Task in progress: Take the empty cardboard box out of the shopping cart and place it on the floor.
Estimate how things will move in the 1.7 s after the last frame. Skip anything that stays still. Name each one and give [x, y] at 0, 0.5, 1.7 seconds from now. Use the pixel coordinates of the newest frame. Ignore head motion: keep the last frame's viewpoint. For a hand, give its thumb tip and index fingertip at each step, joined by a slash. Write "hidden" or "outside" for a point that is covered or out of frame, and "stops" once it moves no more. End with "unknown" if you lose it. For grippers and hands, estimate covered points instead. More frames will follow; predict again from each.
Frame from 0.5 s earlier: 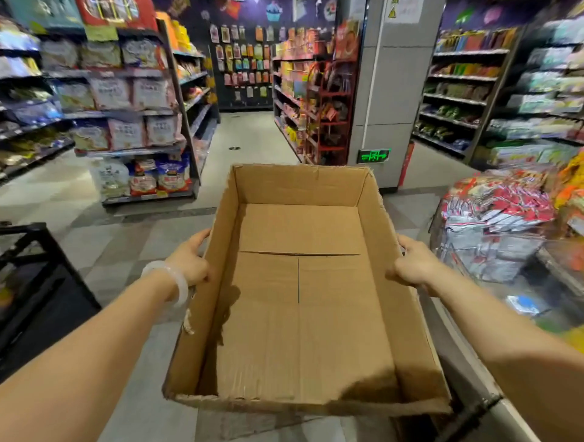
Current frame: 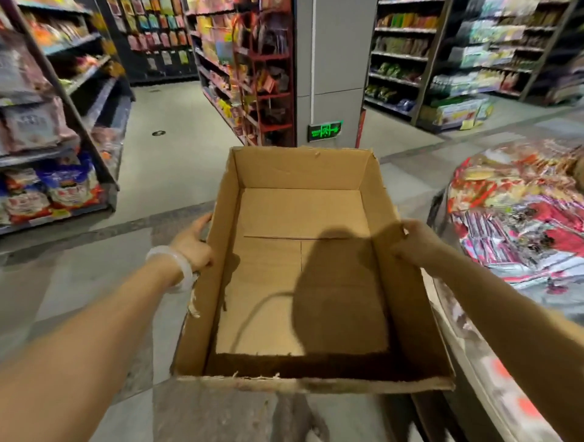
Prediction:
empty open cardboard box: [306, 269] [327, 192] [356, 273]
left hand: [212, 256]/[213, 208] [280, 174]/[281, 155] [329, 264]/[333, 259]
right hand: [391, 239]/[383, 234] [378, 187]/[381, 180] [378, 291]/[387, 286]

